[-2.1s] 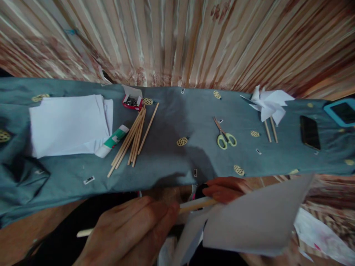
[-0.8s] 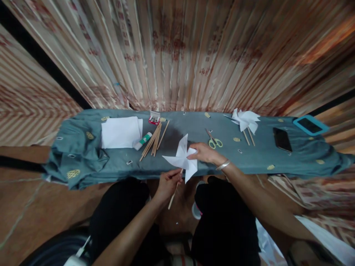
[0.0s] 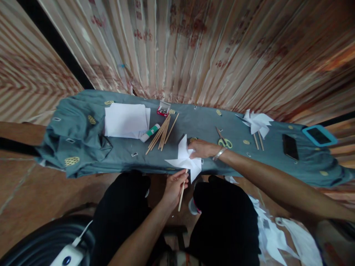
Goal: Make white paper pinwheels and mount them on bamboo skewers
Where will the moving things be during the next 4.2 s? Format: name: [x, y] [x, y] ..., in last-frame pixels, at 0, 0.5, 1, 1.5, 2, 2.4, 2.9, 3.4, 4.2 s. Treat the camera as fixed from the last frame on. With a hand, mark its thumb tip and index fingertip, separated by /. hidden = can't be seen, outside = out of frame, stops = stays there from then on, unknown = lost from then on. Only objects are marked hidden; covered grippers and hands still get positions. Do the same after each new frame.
right hand: [191, 158]/[190, 158] [191, 158]/[190, 159] [190, 158]/[192, 158] [191, 159]/[191, 157] [177, 141]/[178, 131] [167, 145]/[169, 133] [168, 148]/[169, 135] [167, 150]/[168, 135] [166, 151]/[168, 135]

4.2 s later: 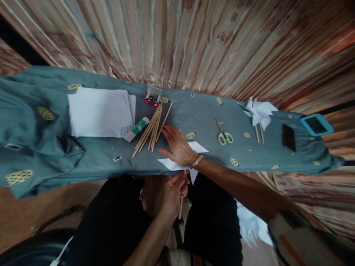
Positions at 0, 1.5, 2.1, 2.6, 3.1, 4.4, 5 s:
white paper pinwheel on a bamboo skewer: [183, 167] [186, 161] [189, 127] [198, 101] [198, 102] [209, 116] [209, 113]
left hand: [189, 175]/[190, 174] [191, 179]/[189, 174] [197, 158]/[189, 149] [202, 133]/[195, 125] [199, 141]/[193, 136] [204, 151]/[197, 145] [203, 148]/[196, 142]
right hand: [158, 151]/[160, 130] [179, 131]/[175, 116] [209, 148]/[197, 148] [185, 156]/[185, 162] [197, 145]/[192, 145] [241, 122]/[234, 118] [230, 129]/[226, 122]

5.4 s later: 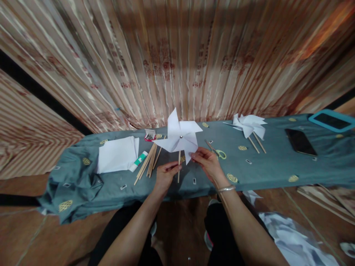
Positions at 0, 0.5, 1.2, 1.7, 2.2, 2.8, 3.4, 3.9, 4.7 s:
right hand: [191, 155]/[192, 152] [202, 148]/[201, 149] [202, 149]/[204, 145] [191, 156]/[193, 153] [195, 153]/[194, 155] [202, 148]/[204, 143] [192, 156]/[193, 151] [184, 160]/[185, 157] [213, 145]/[206, 151]

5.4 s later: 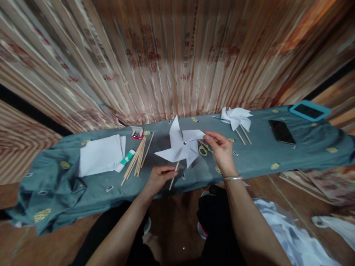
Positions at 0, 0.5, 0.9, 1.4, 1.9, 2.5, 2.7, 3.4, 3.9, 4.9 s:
white paper pinwheel on a bamboo skewer: [184, 145] [180, 140] [179, 140] [177, 138] [177, 139] [177, 139] stops
right hand: [205, 136]/[204, 133] [191, 151]/[190, 142] [186, 154]/[185, 145] [188, 150]/[186, 146] [186, 151]/[185, 150] [187, 148]/[187, 143] [190, 147]/[189, 143] [186, 149]/[184, 146] [185, 149]/[184, 145] [198, 139]/[199, 139]

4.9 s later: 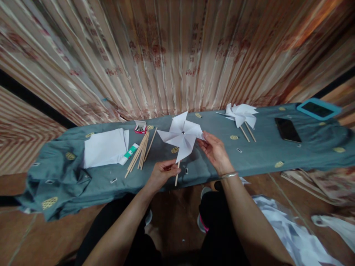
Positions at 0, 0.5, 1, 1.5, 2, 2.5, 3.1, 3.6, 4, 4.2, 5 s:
white paper pinwheel on a bamboo skewer: [183, 135] [190, 142] [194, 147] [194, 145] [194, 147] [196, 148] [190, 122] [175, 122] [167, 121] [167, 121] [172, 122]
left hand: [183, 171]/[181, 161] [185, 177]/[184, 166] [185, 180]/[186, 169] [186, 179]/[185, 172] [187, 181]/[188, 173] [187, 180]/[188, 173] [185, 171]/[184, 165] [175, 161]/[176, 158] [172, 158]/[172, 152] [173, 158]/[173, 151] [176, 160]/[175, 153]
right hand: [203, 134]/[203, 134] [204, 134]/[208, 132] [209, 133]/[212, 130] [211, 131]/[213, 128] [207, 129]/[205, 123] [206, 129]/[202, 120] [176, 141]/[174, 124] [161, 156]/[157, 136] [166, 159]/[162, 142] [173, 156]/[170, 140] [178, 154]/[175, 137]

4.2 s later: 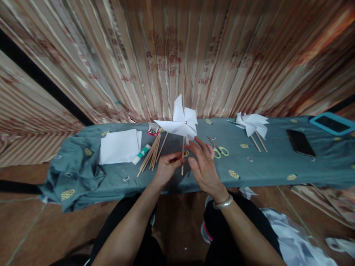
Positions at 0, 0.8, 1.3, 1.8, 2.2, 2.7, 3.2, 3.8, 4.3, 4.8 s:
white paper pinwheel on a bamboo skewer: [185, 125] [189, 126] [192, 128] [199, 134] [204, 139] [198, 131] [185, 121] [182, 116] [210, 102] [243, 117]
left hand: [188, 161]/[186, 154] [190, 162]/[188, 156] [191, 165]/[189, 157] [196, 171]/[193, 164] [199, 174]/[196, 167] [198, 167]/[196, 160] [194, 155]/[192, 150] [187, 151]/[185, 146] [188, 152]/[186, 149] [189, 158]/[188, 154]
right hand: [189, 159]/[187, 143] [194, 157]/[192, 141] [197, 153]/[196, 138] [208, 147]/[213, 132] [216, 144]/[220, 129] [226, 145]/[224, 137] [190, 161]/[189, 166] [184, 158]/[182, 160] [215, 139]/[214, 144] [248, 145]/[250, 148]

